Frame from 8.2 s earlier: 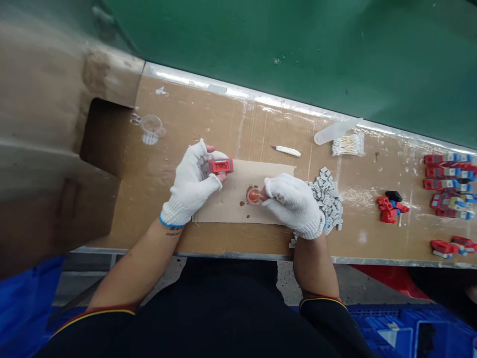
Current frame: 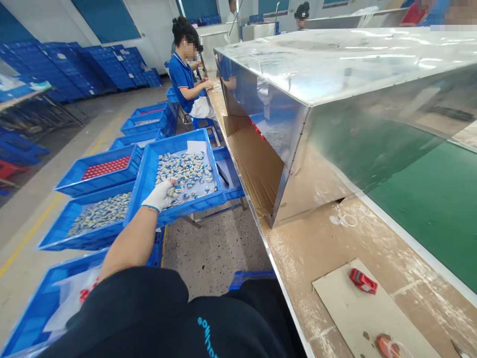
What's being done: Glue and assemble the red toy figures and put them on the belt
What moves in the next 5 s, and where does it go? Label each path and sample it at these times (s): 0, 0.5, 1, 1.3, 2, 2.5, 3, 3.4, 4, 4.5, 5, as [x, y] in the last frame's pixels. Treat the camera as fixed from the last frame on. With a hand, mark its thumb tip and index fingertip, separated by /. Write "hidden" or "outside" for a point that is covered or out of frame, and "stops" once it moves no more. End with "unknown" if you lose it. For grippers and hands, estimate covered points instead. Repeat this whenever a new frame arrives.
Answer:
red toy body: [363, 281] [363, 281] [363, 281] [363, 281] [395, 296] [395, 304] [401, 289] [384, 287] [395, 311] [401, 341] [401, 343]
handful of white, blue and yellow toy parts: [171, 187] [347, 292] [444, 301] [422, 290] stops
left hand: [184, 172]/[185, 178] [373, 332]/[355, 315] [430, 306]/[429, 300] [418, 291]/[439, 270] [381, 297]/[397, 290] [414, 301]/[385, 289] [419, 299]/[393, 279] [391, 308]/[387, 285] [401, 340]/[388, 304] outside/[404, 349] outside/[401, 351]

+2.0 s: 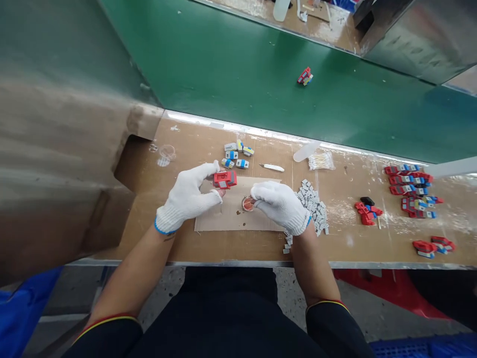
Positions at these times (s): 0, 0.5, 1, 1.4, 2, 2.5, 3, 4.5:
red toy body: [224, 180] [220, 192] [214, 178] [215, 183] [227, 192] [239, 204] [240, 205] [230, 210]
left hand: [220, 191]/[223, 174] [219, 181]/[216, 185] [216, 179]/[214, 172] [225, 192]/[217, 179] [237, 205]/[224, 191] [245, 215]/[241, 207] [244, 215]/[241, 210] [240, 216]/[236, 211]
right hand: [255, 196]/[252, 206] [262, 198]/[262, 209] [249, 207]/[252, 215] [247, 205]/[249, 215] [266, 197]/[276, 205] [251, 199]/[262, 213] [245, 203]/[262, 215] [245, 204]/[261, 218]

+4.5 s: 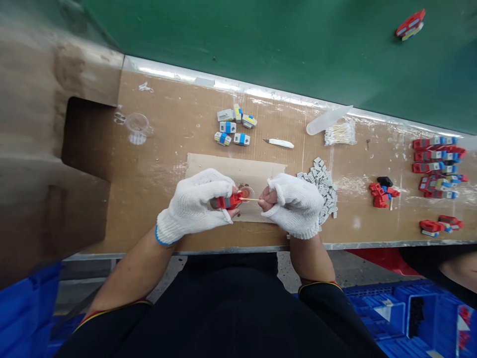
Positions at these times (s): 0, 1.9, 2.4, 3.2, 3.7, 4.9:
red toy body: [227, 201] [233, 200] [222, 182] [236, 197] stops
left hand: [240, 207]/[234, 202] [242, 211]/[236, 199] [228, 191]/[217, 180] [242, 207]/[237, 198] [242, 206]/[237, 198] [243, 208]/[233, 198]
right hand: [246, 197]/[265, 209] [250, 203]/[263, 207] [251, 197]/[254, 204] [248, 198]/[266, 211] [247, 198]/[265, 210] [253, 191]/[261, 209]

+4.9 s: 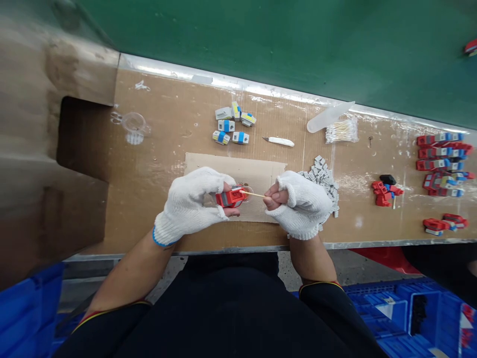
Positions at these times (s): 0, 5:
left hand: [242, 208]/[232, 198] [242, 220]/[229, 201]
right hand: [252, 191]/[260, 209] [243, 218]/[262, 217]

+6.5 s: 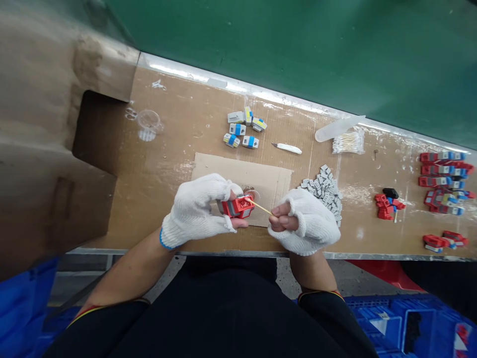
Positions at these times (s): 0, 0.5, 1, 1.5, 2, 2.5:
red toy body: [236, 207] [237, 206] [233, 200] [230, 193] [193, 151] [218, 182]
cotton swab glue applicator: [259, 206] [261, 206] [303, 202] [257, 198] stops
white and blue toy part: [250, 142] [250, 142] [250, 142] [250, 142] [248, 141] [310, 290]
right hand: [276, 219]/[262, 231] [266, 218]/[258, 222] [297, 209]/[299, 218] [261, 210]/[261, 212] [258, 151]/[249, 148] [302, 252]/[324, 238]

